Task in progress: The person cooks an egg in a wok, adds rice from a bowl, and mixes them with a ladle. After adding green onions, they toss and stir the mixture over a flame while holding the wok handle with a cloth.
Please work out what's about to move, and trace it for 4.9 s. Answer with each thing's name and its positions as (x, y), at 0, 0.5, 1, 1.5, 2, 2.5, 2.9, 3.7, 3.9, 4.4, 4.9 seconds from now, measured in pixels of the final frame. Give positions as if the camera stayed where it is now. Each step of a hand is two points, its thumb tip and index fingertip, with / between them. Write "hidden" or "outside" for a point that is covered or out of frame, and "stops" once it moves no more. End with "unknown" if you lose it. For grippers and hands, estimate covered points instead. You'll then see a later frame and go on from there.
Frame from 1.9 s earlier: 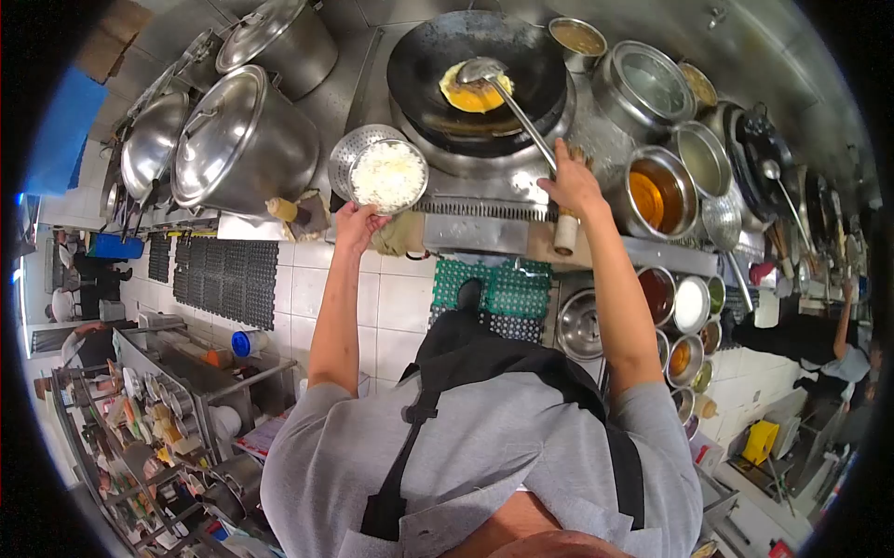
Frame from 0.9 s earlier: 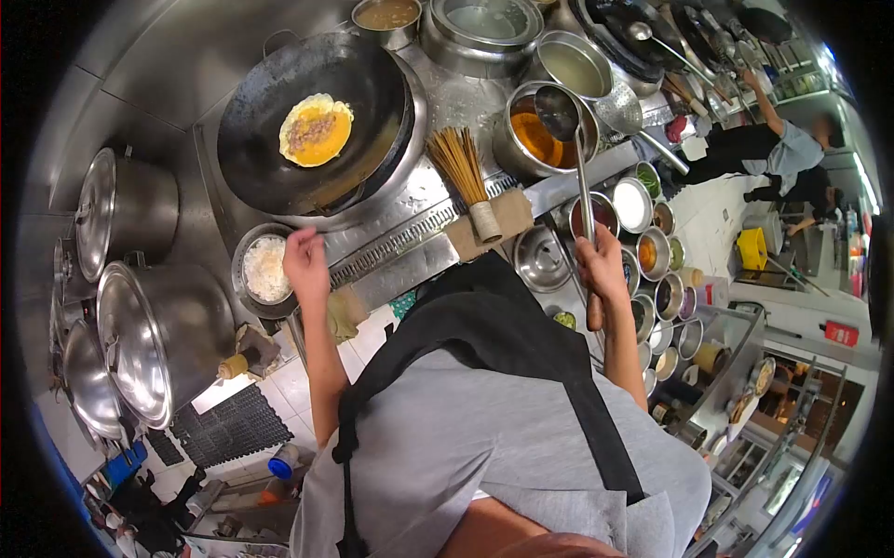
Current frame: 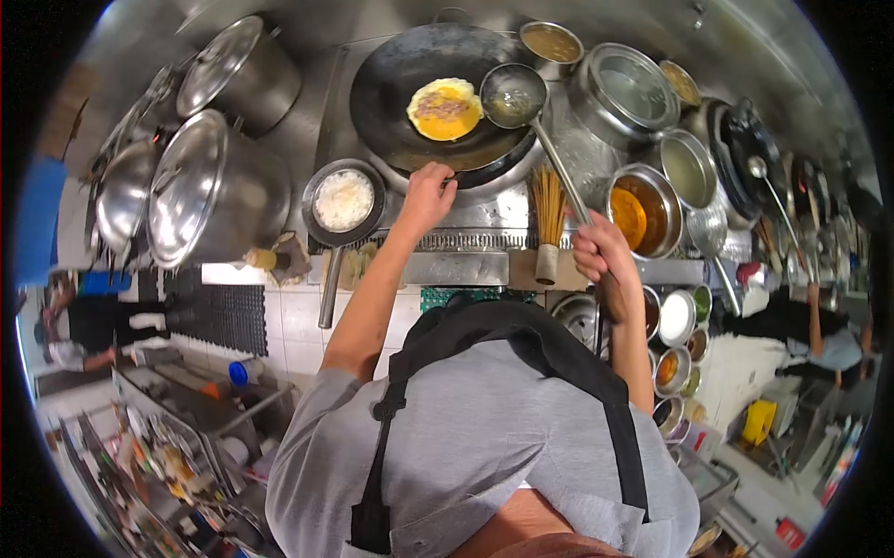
long metal ladle with wooden handle: (559, 170) (481, 132) (489, 154) (486, 176) (483, 124) (489, 126) (487, 129) (495, 169) (524, 137) (488, 157) (496, 157)
left hand: (456, 179)/(449, 175) (413, 387)/(408, 386) (371, 352)/(373, 349) (378, 346)/(378, 342) (388, 350)/(389, 349) (396, 358)/(396, 361) (377, 334)/(381, 334) (388, 353)/(388, 351) (400, 364)/(398, 363) (388, 346)/(389, 345) (387, 351)/(388, 350)
right hand: (584, 228)/(572, 216) (502, 177)/(503, 169) (500, 210)/(506, 183) (512, 234)/(517, 203) (507, 162)/(505, 131) (508, 179)/(511, 152) (499, 180)/(503, 151) (531, 225)/(529, 192) (526, 185)/(531, 162) (482, 198)/(482, 188) (515, 214)/(517, 178)

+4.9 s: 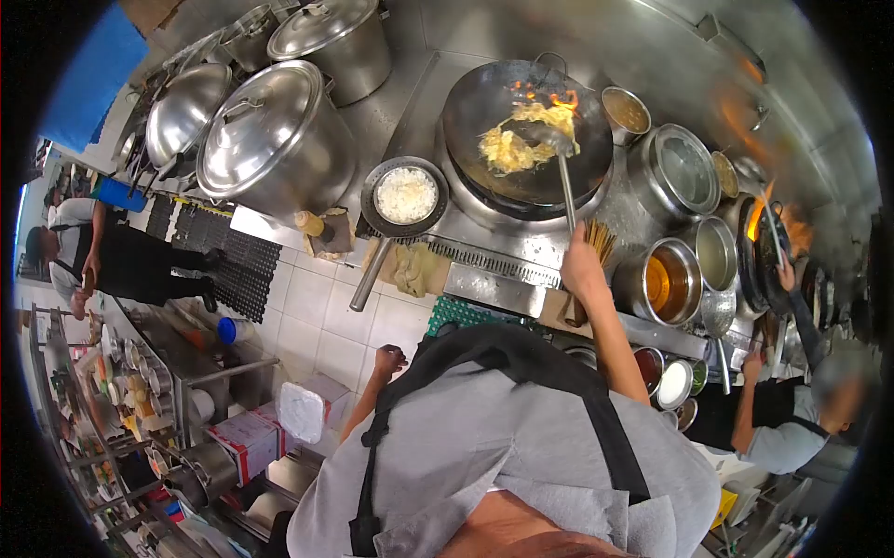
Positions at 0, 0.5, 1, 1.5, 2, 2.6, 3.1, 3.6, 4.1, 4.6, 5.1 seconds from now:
long metal ladle with wooden handle: (568, 199) (556, 204) (555, 169) (553, 196) (581, 205) (585, 179) (610, 223) (600, 187) (556, 261) hidden hidden
steel rice bowl: (405, 194) (405, 194) (405, 194) (405, 194) (405, 194) (407, 185) (526, 114) (462, 111) (341, 429) outside outside
left hand: (402, 351)/(401, 351) (425, 344)/(425, 347) (532, 356)/(544, 331) (537, 356)/(547, 336) (433, 278)/(438, 273) (386, 206)/(386, 200) (500, 124)/(501, 122) (431, 140)/(427, 134) (351, 448)/(351, 439) outside outside
right hand: (571, 254)/(581, 223) (566, 258)/(574, 231) (570, 219)/(568, 217) (569, 246)/(560, 236) (586, 260)/(590, 232) (596, 262)/(604, 232) (597, 324)/(614, 295) (598, 287)/(611, 241) (566, 265)/(567, 240) (416, 442)/(418, 434) (403, 455)/(405, 445)

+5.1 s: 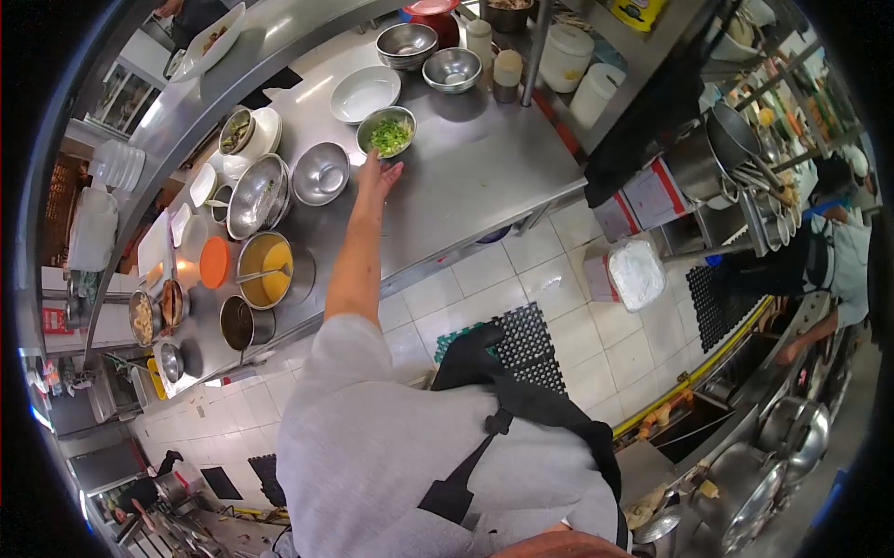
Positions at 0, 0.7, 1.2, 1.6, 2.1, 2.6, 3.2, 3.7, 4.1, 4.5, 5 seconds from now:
small steel bowl of green onions: (387, 134) (374, 109) (386, 161) (662, 336) (657, 530) (662, 534) stops
left hand: (380, 152)/(385, 156) (363, 123)/(366, 128) (375, 179)/(383, 178) (647, 348)/(649, 347) (664, 531)/(663, 529) (657, 548)/(661, 547) outside outside outside/(626, 557) stops
right hand: (578, 415)/(578, 417) (580, 391)/(580, 395) (589, 435)/(585, 438) (571, 544)/(565, 541) outside outside outside outside outside outside outside

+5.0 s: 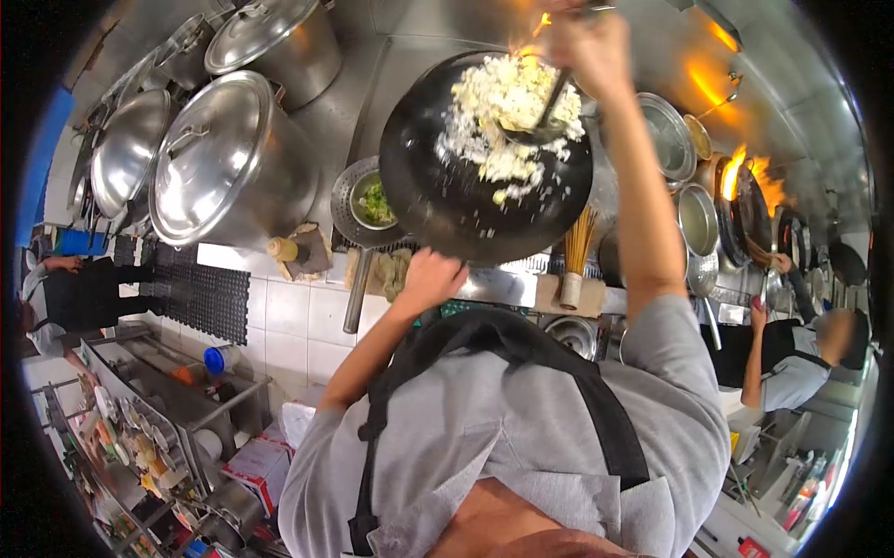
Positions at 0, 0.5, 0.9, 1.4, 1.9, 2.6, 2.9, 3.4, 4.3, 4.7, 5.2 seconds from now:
long metal ladle with wooden handle: (556, 91) (570, 83) (577, 81) (561, 119) (523, 126) (596, 85) (535, 87) (561, 97) (595, 101) (559, 91) (554, 141)
black wok: (486, 158) (480, 178) (479, 183) (491, 166) (494, 125) (479, 175) (488, 160) (487, 180) (481, 189) (482, 182) (492, 168)
left hand: (470, 271)/(455, 273) (472, 278)/(453, 279) (469, 281)/(449, 283) (496, 257)/(477, 256) (497, 236)/(478, 230) (465, 286)/(444, 284) (465, 270)/(449, 270) (477, 284)/(457, 284) (466, 294)/(445, 295) (471, 291)/(457, 286) (494, 257)/(477, 255)
right hand: (549, 12)/(557, 23) (576, 14)/(567, 19) outside (581, 41)/(577, 41) (542, 16)/outside outside (523, 11)/(519, 18) outside/(562, 4) outside (549, 15)/(546, 28) (549, 58)/(548, 73)

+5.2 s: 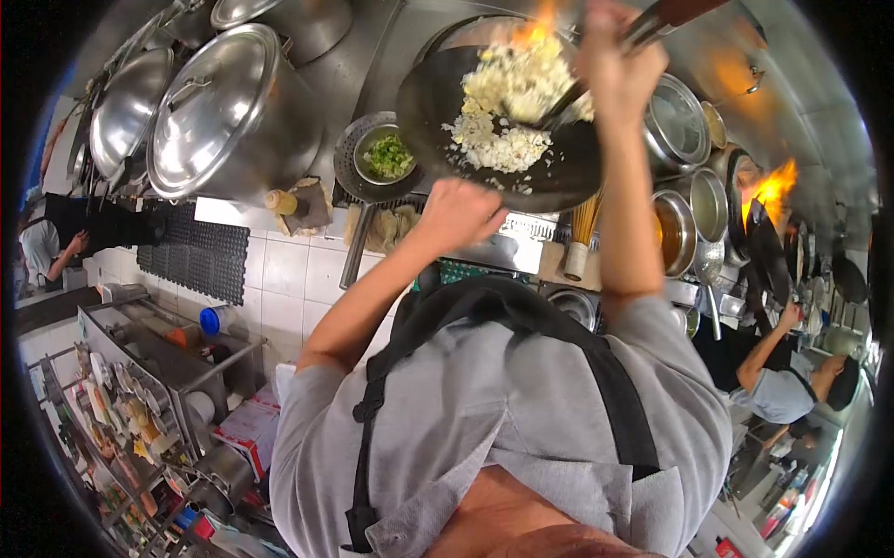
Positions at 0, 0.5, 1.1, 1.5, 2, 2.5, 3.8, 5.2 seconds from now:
long metal ladle with wooden handle: (577, 91) (552, 81) (554, 57) (526, 61) (585, 56) (578, 43) (629, 63) (590, 70)
black wok: (503, 128) (507, 121) (503, 118) (506, 110) (497, 134) (490, 144) (488, 150) (498, 136)
left hand: (502, 214)/(484, 211) (488, 202)/(468, 201) (478, 227)/(462, 226) (488, 218)/(471, 217) (464, 246)/(445, 243) (464, 246)/(445, 247) (450, 250)/(432, 247) (484, 233)/(460, 231)
right hand: (574, 12)/(572, 28) outside outside/(543, 6) outside outside outside outside outside/(601, 8)

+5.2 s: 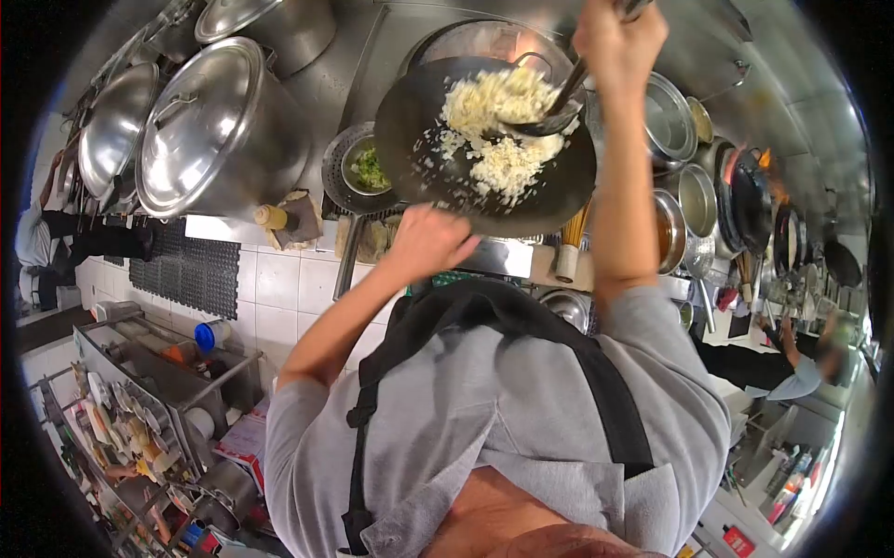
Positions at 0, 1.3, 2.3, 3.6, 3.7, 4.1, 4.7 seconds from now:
long metal ladle with wooden handle: (576, 77) (557, 77) (512, 106) (510, 93) (509, 70) (515, 96) (558, 58)
black wok: (485, 145) (479, 143) (500, 113) (497, 114) (498, 113) (499, 111) (478, 150)
left hand: (474, 242)/(450, 242) (480, 244)/(459, 239) (495, 195)/(475, 197) (491, 204)/(472, 203) (475, 220)/(458, 219) (487, 215)/(470, 214) (459, 250)/(436, 251)
right hand: outside/(585, 13) (560, 6)/(553, 11) (503, 15)/(512, 29) (504, 8)/(513, 20) (483, 11)/(498, 30) (502, 18)/(510, 18) outside

